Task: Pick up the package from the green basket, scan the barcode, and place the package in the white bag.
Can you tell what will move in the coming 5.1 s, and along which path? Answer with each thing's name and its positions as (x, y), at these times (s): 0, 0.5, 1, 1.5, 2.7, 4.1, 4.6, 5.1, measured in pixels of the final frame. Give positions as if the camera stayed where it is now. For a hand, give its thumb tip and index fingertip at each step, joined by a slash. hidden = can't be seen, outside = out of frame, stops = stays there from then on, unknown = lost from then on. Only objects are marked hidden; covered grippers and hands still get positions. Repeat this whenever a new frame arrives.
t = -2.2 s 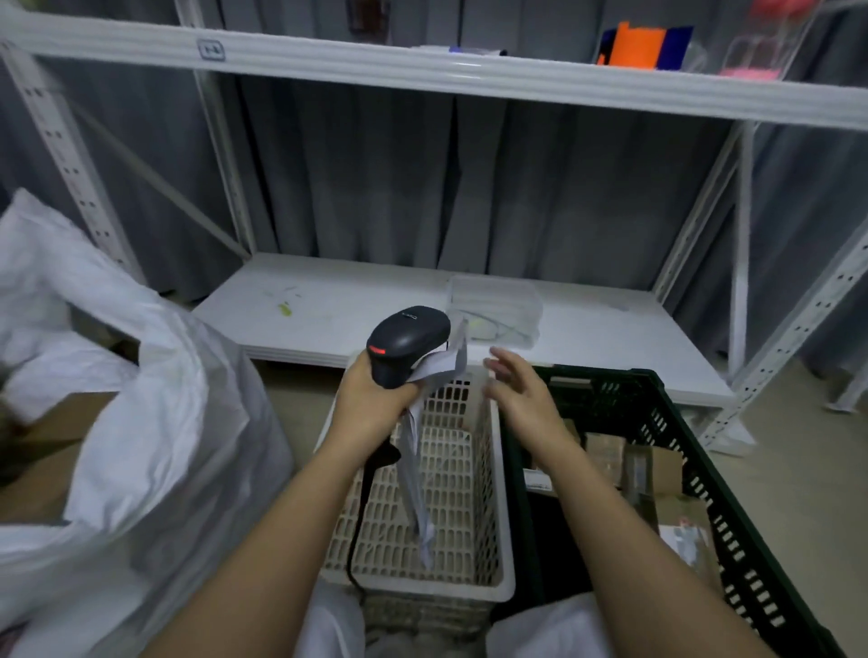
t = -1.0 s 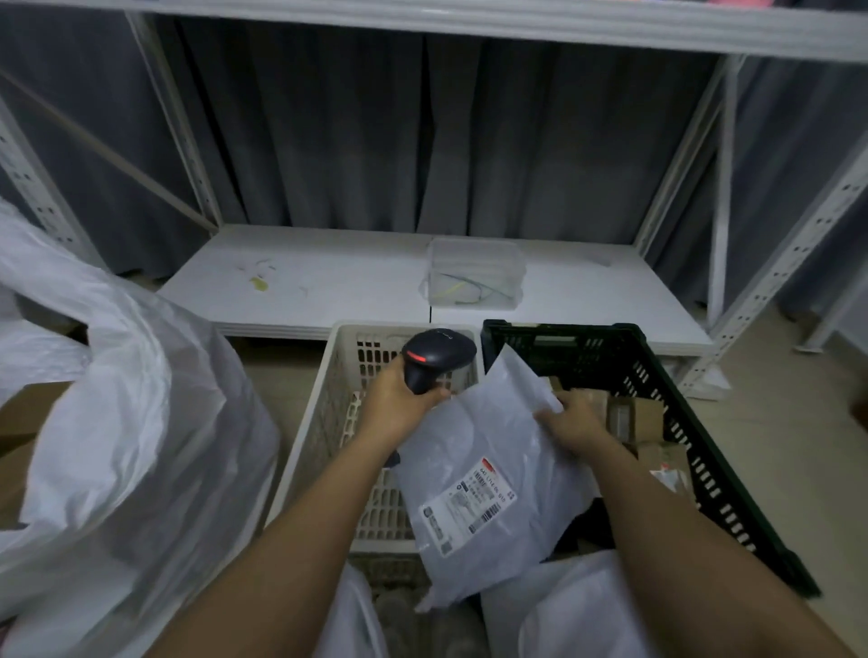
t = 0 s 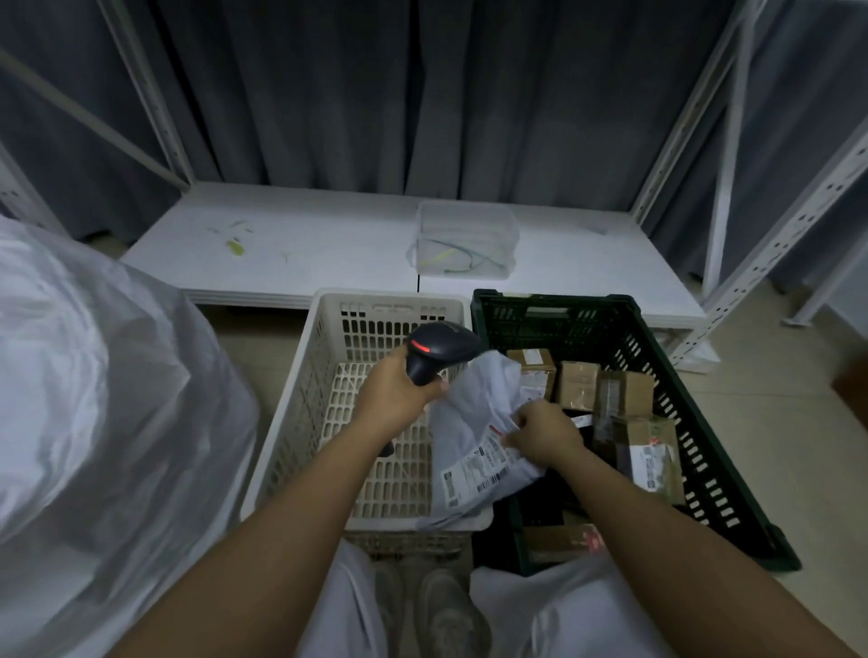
black barcode scanner: (443, 347) (449, 326) (395, 293) (384, 282) (415, 332) hidden hidden outside
grey plastic mailer: (480, 437) (426, 410) (426, 371) (425, 375) (458, 318) outside outside outside
left hand: (447, 384)/(436, 358) (454, 368)/(440, 320) (412, 327)/(386, 297) (403, 322)/(376, 294) (425, 368)/(409, 333) unknown
right hand: (502, 436)/(521, 438) (461, 368)/(471, 384) (512, 337)/(514, 340) (526, 339)/(530, 357) (517, 324)/(513, 320) unknown

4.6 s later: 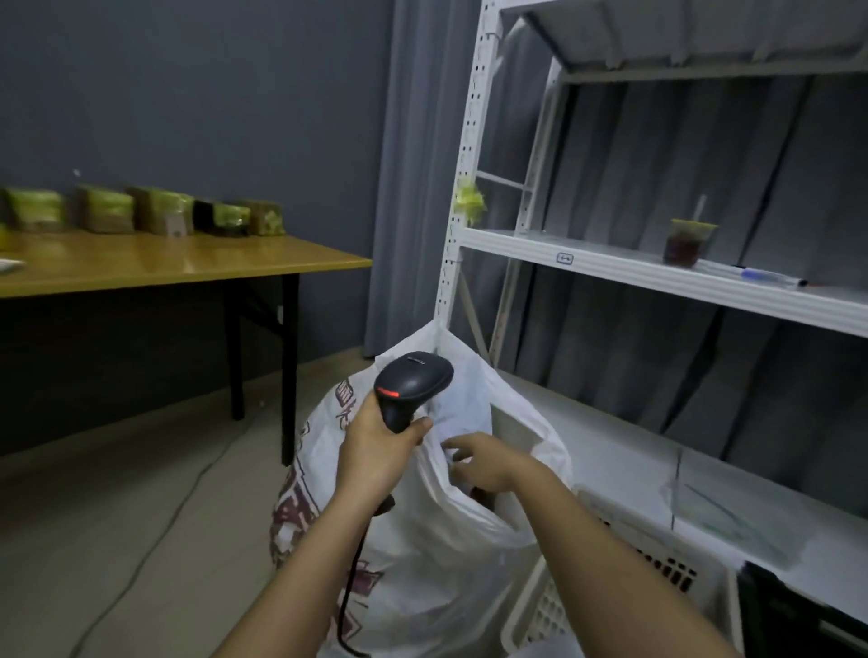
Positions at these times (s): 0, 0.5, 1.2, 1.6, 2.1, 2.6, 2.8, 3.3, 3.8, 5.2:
black barcode scanner: (411, 381) (621, 430) outside outside (806, 569) (662, 511) (650, 494) (680, 519) (688, 546) (449, 377)
small cardboard box with green-printed tape: hidden hidden outside outside outside (737, 573) (713, 563) (753, 556) (749, 560) (528, 364)
left hand: (431, 418)/(408, 390) (640, 475)/(613, 439) outside/(856, 609) outside/(859, 641) (830, 616)/(799, 579) (684, 552)/(657, 519) (666, 533)/(647, 504) (687, 558)/(669, 523) (692, 584)/(677, 541) (474, 415)/(442, 391)
right hand: (449, 472)/(442, 443) (689, 491)/(672, 485) outside outside outside (791, 584)/(806, 598) (765, 587)/(790, 584) (777, 585)/(825, 587) (775, 587)/(827, 590) (532, 399)/(592, 356)

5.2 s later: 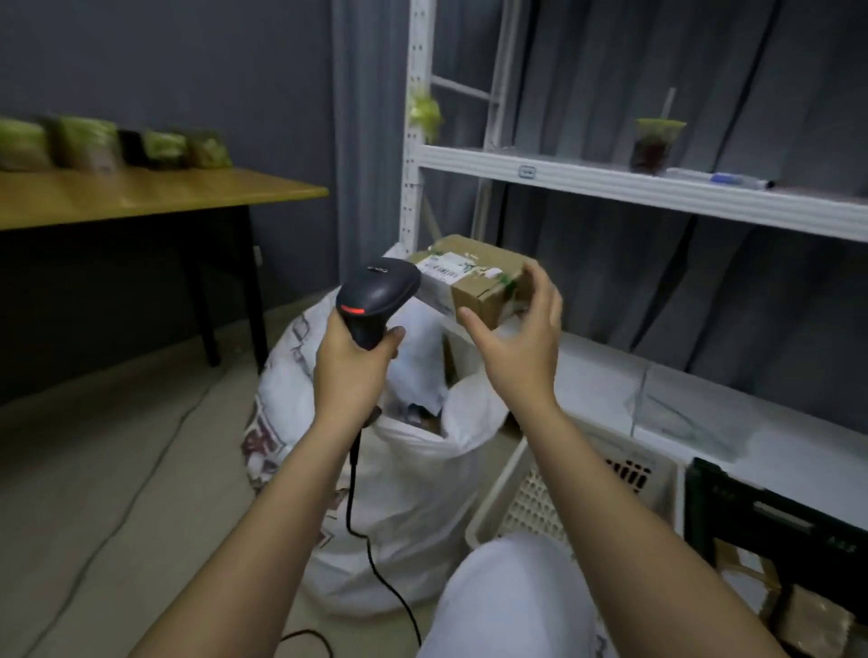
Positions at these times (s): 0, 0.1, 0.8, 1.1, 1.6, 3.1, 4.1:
black barcode scanner: (377, 292) (338, 294) (615, 373) (703, 457) (712, 488) (609, 396) (631, 436)
small cardboard box with green-printed tape: (471, 278) (417, 335) (417, 378) stops
small flat cardboard box with large label: (713, 603) (713, 603) (713, 603) (713, 603) (713, 598) (668, 451) (684, 461)
left hand: (404, 329)/(373, 308) (369, 329)/(336, 308) (628, 412)/(601, 382) (702, 493)/(688, 454) (712, 513)/(702, 481) (625, 429)/(613, 410) (641, 468)/(623, 433)
right hand: (465, 310)/(526, 260) (407, 355)/(428, 297) (668, 451)/(666, 441) (786, 598)/(784, 592) (727, 610)/(734, 593) (718, 467)/(709, 458) (711, 474)/(736, 463)

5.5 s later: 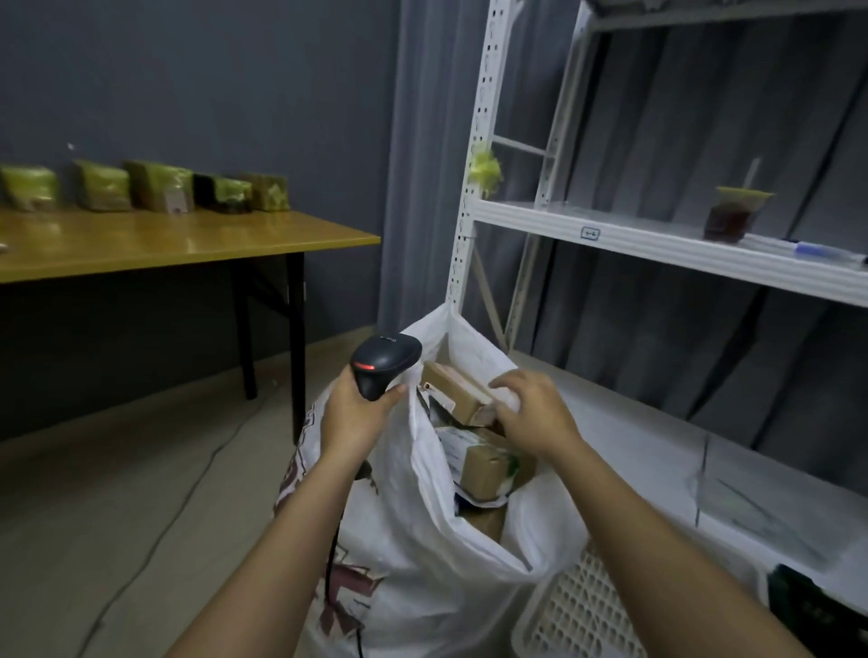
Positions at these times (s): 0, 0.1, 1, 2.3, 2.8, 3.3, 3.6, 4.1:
black barcode scanner: (384, 358) (394, 354) (378, 320) outside outside (854, 574) (740, 523) (684, 493)
wide cardboard box with yellow-marked label: hidden hidden hidden outside outside outside (791, 591) (747, 579)
left hand: (409, 383)/(383, 360) (419, 377)/(390, 357) (393, 351)/(372, 327) outside outside outside/(847, 583) (766, 564)/(734, 527) (713, 533)/(678, 501)
right hand: (494, 403)/(490, 383) (512, 391)/(531, 359) (536, 400)/(567, 367) outside outside outside outside (817, 619)/(862, 607)

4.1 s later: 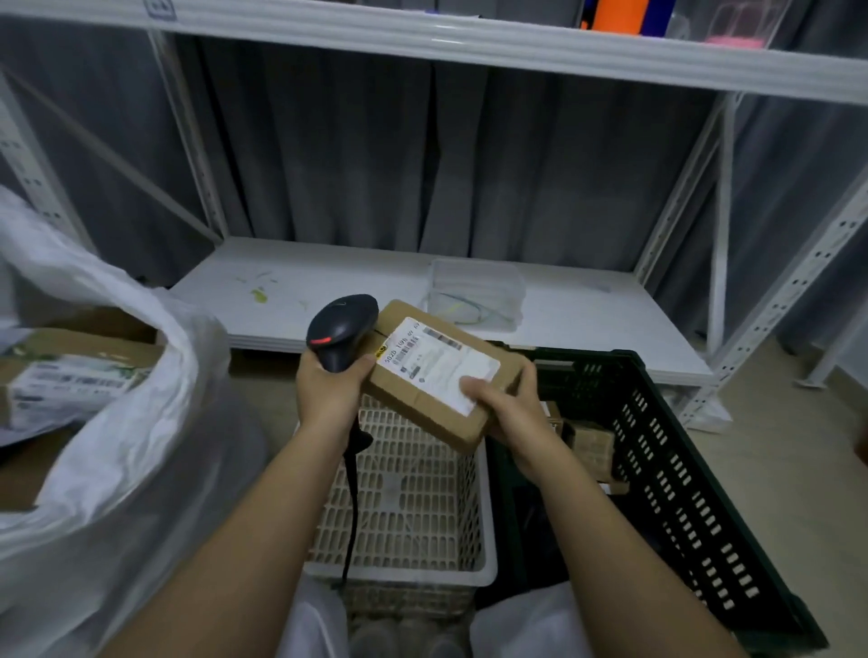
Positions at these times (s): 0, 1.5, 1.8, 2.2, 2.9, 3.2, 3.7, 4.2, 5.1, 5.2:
black barcode scanner: (340, 324) (391, 359) (391, 359) (333, 310) hidden outside (485, 358) (522, 404) (508, 389) (505, 363)
wide cardboard box with yellow-marked label: (437, 373) (462, 362) (460, 361) (424, 303) outside hidden hidden hidden hidden hidden
long cardboard box with red sticker: (602, 603) (602, 603) (602, 603) (602, 603) (602, 603) (602, 603) (602, 603) (582, 620) (590, 446) (591, 407)
left hand: (374, 352)/(341, 335) (408, 395)/(386, 353) (403, 397)/(384, 358) (362, 354)/(327, 314) unknown
right hand: (462, 385)/(496, 355) (455, 414)/(472, 392) (454, 414)/(471, 391) (404, 367)/(427, 343) outside (100, 323)/(69, 318) (592, 474)/(587, 471) (602, 623)/(580, 564) (590, 466)/(610, 447) (592, 424)/(608, 411)

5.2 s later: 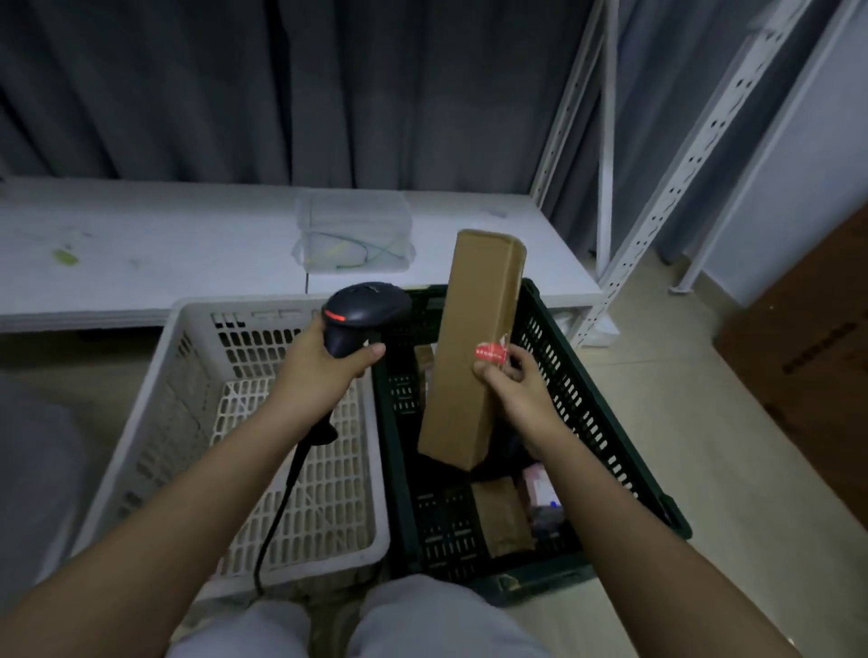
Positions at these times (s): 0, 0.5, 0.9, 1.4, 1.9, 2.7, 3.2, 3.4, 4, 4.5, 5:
black barcode scanner: (364, 311) (153, 269) (87, 292) (63, 292) (21, 287) (110, 305) (239, 405) (263, 428) (236, 349) (257, 388) (255, 375)
long cardboard box with red sticker: (472, 349) (262, 317) (154, 356) (127, 328) (210, 292) (221, 279) (289, 469) (327, 494) (375, 394) (357, 391) (356, 386)
left hand: (380, 344)/(360, 314) (219, 313)/(184, 287) (151, 355)/(105, 305) (123, 343)/(91, 301) (105, 327)/(62, 305) (180, 371)/(139, 321) (247, 491)/(241, 373) (257, 513)/(264, 395) (231, 400)/(217, 342) (252, 433)/(245, 358) (251, 418)/(235, 351)
right hand: (476, 367)/(495, 348) (343, 308)/(333, 299) (201, 382)/(233, 322) (186, 370)/(221, 321) (252, 333)/(288, 299) (269, 346)/(317, 283) (369, 451)/(347, 332) (384, 490)/(351, 405) (386, 396)/(400, 354) (370, 393)/(381, 357) (371, 391)/(387, 349)

